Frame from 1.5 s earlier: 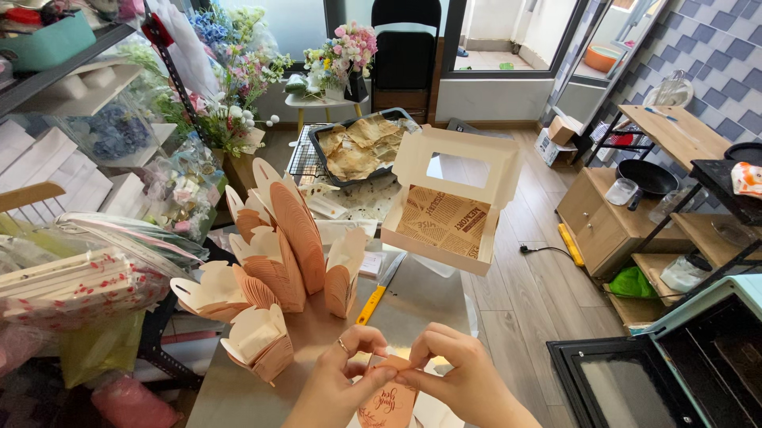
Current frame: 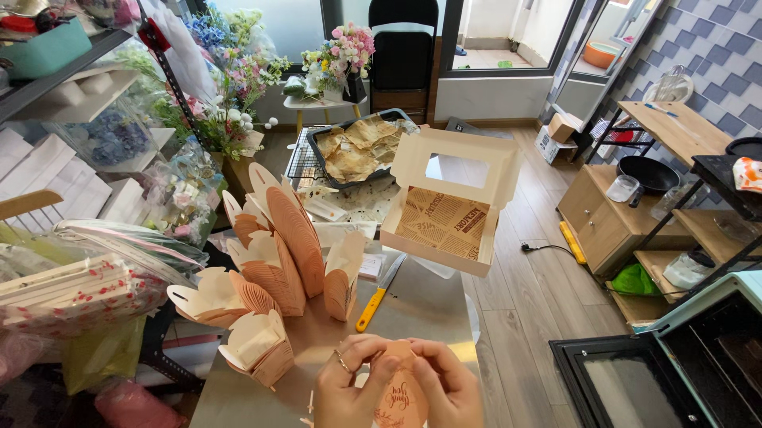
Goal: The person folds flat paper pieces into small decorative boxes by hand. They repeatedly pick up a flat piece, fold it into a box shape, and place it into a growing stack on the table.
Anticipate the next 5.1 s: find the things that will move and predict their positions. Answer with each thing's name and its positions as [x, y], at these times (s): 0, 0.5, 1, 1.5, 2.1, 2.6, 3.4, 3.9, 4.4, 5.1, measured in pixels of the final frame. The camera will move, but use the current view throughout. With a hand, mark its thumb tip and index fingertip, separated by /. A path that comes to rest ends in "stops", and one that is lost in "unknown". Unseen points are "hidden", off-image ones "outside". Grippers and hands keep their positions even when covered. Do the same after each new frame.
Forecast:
peach paper favor box: [396, 388] [399, 396] [396, 398] [386, 390] [385, 384] [352, 385] [252, 332] [264, 331] [265, 338] [269, 343]
left hand: [392, 360]/[385, 348] [380, 357]/[391, 356] [379, 379]/[384, 372] [374, 387]/[373, 378] [401, 417]/[368, 390] [358, 410]/[334, 393] [266, 382]/[219, 362] [280, 373]/[244, 329] [275, 361]/[252, 329] [279, 372]/[255, 332]
right hand: [420, 357]/[409, 349] [421, 375]/[415, 371] [416, 381]/[410, 380] [412, 375]/[406, 345] [392, 382]/[381, 357] [369, 396]/[351, 363] [248, 349]/[222, 338] [268, 346]/[255, 348] [277, 349]/[281, 354] [274, 363]/[279, 369]

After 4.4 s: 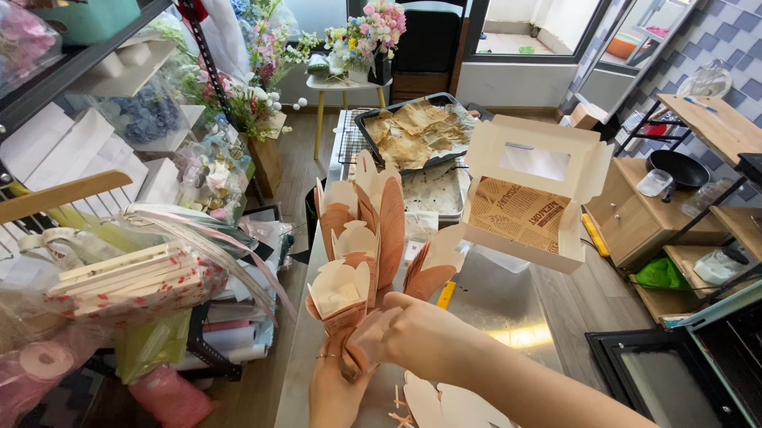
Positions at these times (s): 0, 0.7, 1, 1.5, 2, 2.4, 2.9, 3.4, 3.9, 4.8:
peach paper favor box: hidden hidden [462, 414] [462, 414] [473, 404] [475, 407] [480, 408] [493, 413] [505, 402] [482, 400]
left hand: [372, 360]/[344, 327] [375, 371]/[344, 329] [378, 377]/[346, 333] [389, 414]/[365, 395] outside/[436, 400] outside/[433, 398] outside/[448, 414] [485, 411]/[482, 416] [491, 414]/[486, 424] [458, 404]/[449, 414]
right hand: [408, 353]/[412, 360] [396, 366]/[402, 373] [426, 349]/[419, 331] [508, 426]/[539, 390] [515, 418]/[547, 388] outside/[541, 389] outside/[544, 389] [556, 382]/[561, 361] [561, 380]/[566, 349] [546, 391]/[551, 366]

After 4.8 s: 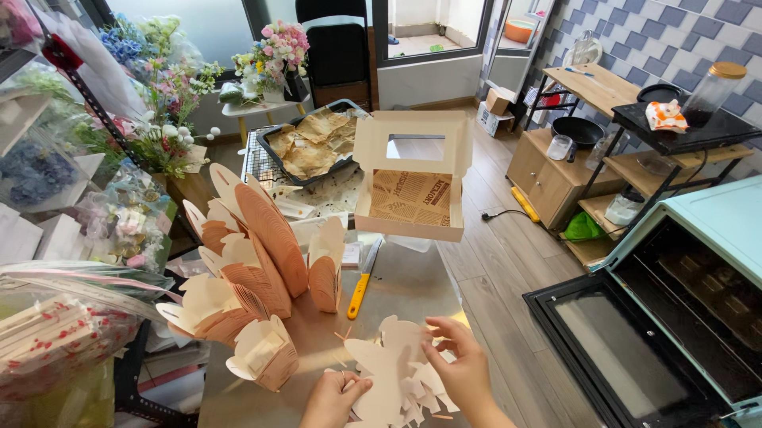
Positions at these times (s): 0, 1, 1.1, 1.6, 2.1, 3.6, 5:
peach paper favor box: [388, 371] [387, 376] [392, 363] [383, 388] [368, 340] [382, 349] [397, 374]
left hand: [369, 381]/[365, 393] [377, 368]/[385, 356] [381, 369]/[386, 357] [384, 376]/[390, 363] [381, 369]/[382, 359] [388, 366]/[392, 353] [372, 339]/[376, 341]
right hand: [426, 344]/[428, 321] [409, 365]/[396, 342] [408, 356]/[427, 319] [406, 364]/[402, 349] [402, 356]/[403, 356] [404, 339]/[409, 329] [396, 334]/[393, 310]

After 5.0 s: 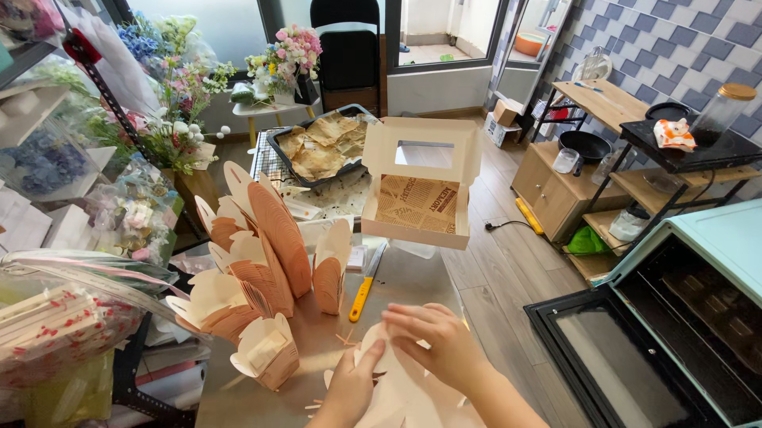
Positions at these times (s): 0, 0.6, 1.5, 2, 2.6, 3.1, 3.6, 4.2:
peach paper favor box: [399, 380] [418, 369] [396, 362] [414, 365] [400, 399] [381, 409] [390, 398] [402, 397]
left hand: [376, 344]/[379, 346] [376, 368]/[398, 323] [387, 339]/[401, 336] [410, 352]/[412, 345] [397, 372]/[386, 373] [384, 377]/[370, 377] [383, 363]/[382, 368] [394, 372]/[392, 365]
right hand: [400, 340]/[399, 316] [444, 349]/[438, 344] [438, 360]/[429, 343] [441, 360]/[436, 335] [416, 382]/[417, 350] [392, 390]/[412, 382] [398, 371]/[414, 362] [411, 354]/[407, 361]

